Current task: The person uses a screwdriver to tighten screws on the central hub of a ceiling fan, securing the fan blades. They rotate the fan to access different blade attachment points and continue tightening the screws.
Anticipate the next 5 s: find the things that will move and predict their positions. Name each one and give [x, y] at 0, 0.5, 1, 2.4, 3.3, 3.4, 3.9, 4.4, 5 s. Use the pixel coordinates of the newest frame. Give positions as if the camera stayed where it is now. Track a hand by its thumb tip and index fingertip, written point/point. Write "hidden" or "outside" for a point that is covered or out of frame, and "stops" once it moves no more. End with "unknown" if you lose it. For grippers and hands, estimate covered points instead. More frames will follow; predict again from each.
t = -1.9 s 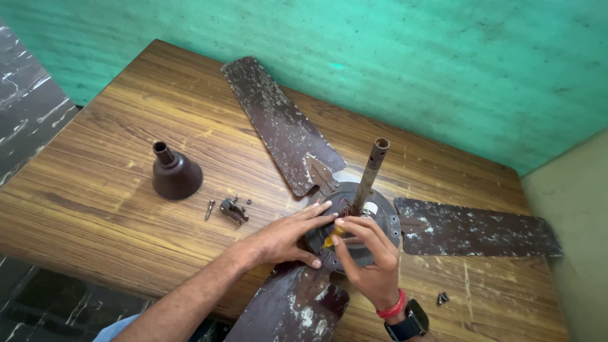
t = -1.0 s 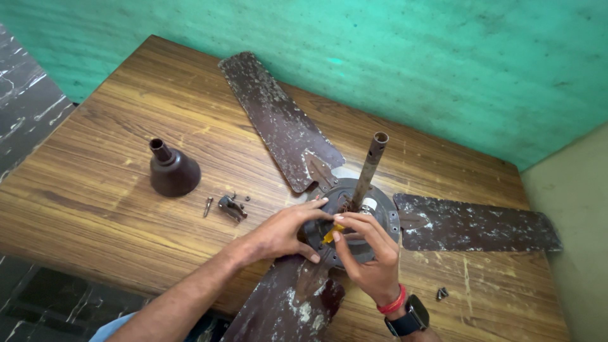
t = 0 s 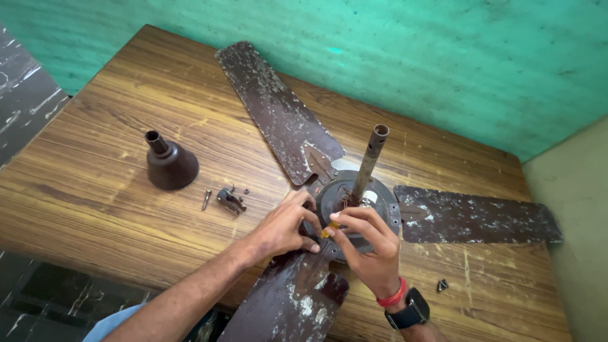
yellow screwdriver: [329, 230] [329, 229] [329, 229] [329, 228] [327, 231] [327, 229] [330, 228] [350, 233] [341, 232]
right hand: [330, 231]/[333, 216] [330, 232]/[333, 217] [330, 232]/[333, 215] [336, 227]/[337, 212] [330, 231]/[333, 217] [332, 230]/[334, 215] [336, 226]/[336, 211] [355, 224]/[343, 213] [327, 249]/[319, 239]

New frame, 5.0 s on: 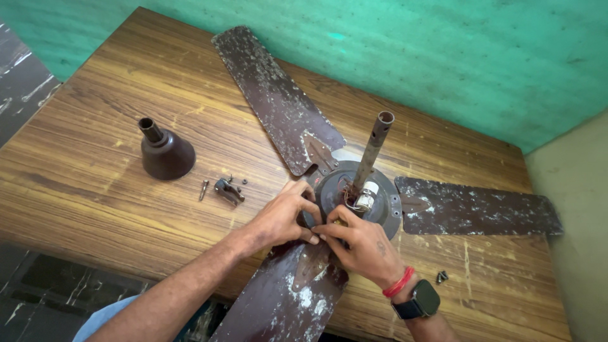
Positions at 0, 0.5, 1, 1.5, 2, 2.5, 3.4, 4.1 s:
yellow screwdriver: [340, 223] [409, 240] [464, 253] [463, 264] [450, 259] [428, 259] [387, 259] [387, 260]
worn brown fan blade: [279, 297] [279, 297] [279, 297] [279, 297] [279, 297] [274, 305] [154, 275] [144, 254]
ceiling fan motor with downrod: [354, 202] [354, 202] [354, 202] [354, 202] [354, 202] [352, 207] [354, 212] [357, 215]
left hand: [315, 248]/[318, 229] [315, 249]/[321, 230] [312, 247]/[312, 216] [314, 246]/[312, 213] [316, 242]/[300, 202] [310, 239]/[303, 242] [307, 244]/[289, 242] [281, 275]/[271, 264]
right hand: [326, 240]/[317, 230] [345, 232]/[346, 222] [451, 262]/[452, 255] [450, 278]/[451, 269] [433, 262]/[430, 261] [375, 255]/[375, 270] [374, 234]/[368, 256] [376, 235]/[370, 258]

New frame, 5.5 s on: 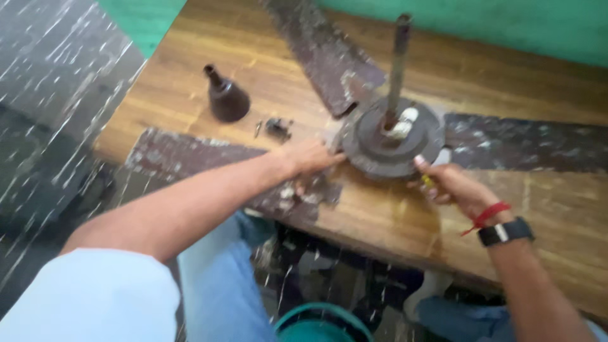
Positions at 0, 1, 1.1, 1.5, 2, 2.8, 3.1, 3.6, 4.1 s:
yellow screwdriver: [427, 181] [427, 179] [430, 180] [429, 185] [425, 184] [422, 177] [426, 179] [450, 131] [485, 61]
worn brown fan blade: [223, 173] [227, 171] [230, 168] [223, 166] [224, 164] [222, 160] [214, 158] stops
ceiling fan motor with downrod: [391, 137] [394, 136] [395, 136] [391, 137] [390, 136] [389, 134] [389, 134] [387, 133] [393, 118]
left hand: [308, 178]/[351, 152] [328, 166]/[347, 155] [321, 168]/[347, 154] [294, 185]/[338, 155] [297, 186]/[346, 151] [297, 191]/[344, 151] [337, 199]/[341, 154] [378, 150]/[338, 115] [417, 140]/[369, 78]
right hand: [418, 161]/[414, 183] [416, 159]/[415, 178] [419, 158]/[417, 178] [416, 160]/[411, 182] [415, 158]/[409, 182] [414, 157]/[408, 183] [414, 156]/[410, 181] [417, 161]/[424, 189] [494, 52]/[491, 16]

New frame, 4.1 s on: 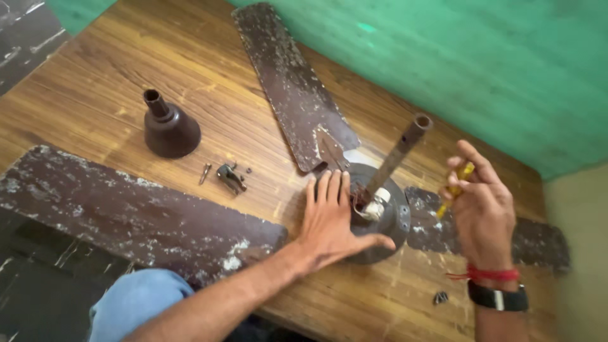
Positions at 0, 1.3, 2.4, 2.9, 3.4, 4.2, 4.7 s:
yellow screwdriver: [456, 188] [354, 149] [345, 151] [345, 149] [348, 150] [340, 148] [339, 148]
ceiling fan motor with downrod: [361, 211] [344, 201] stops
left hand: [388, 249]/[342, 171] [374, 236]/[324, 173] [371, 239]/[327, 172] [373, 230]/[327, 170] [373, 232]/[328, 173] stops
right hand: [465, 183]/[461, 148] [356, 143]/[363, 134] [344, 145]/[348, 133] [344, 144]/[348, 135] [348, 148]/[351, 137] [345, 148]/[347, 129] [343, 150]/[344, 133]

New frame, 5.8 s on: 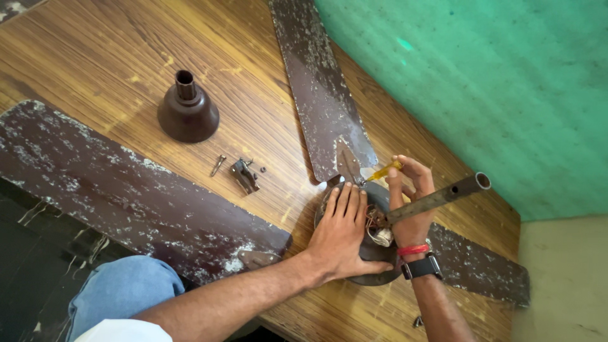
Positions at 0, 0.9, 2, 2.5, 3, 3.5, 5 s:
left hand: [389, 268]/[357, 194] [389, 269]/[358, 195] [389, 268]/[359, 190] [384, 267]/[359, 190] [379, 276]/[358, 193] [374, 278]/[353, 193] [373, 276]/[352, 193]

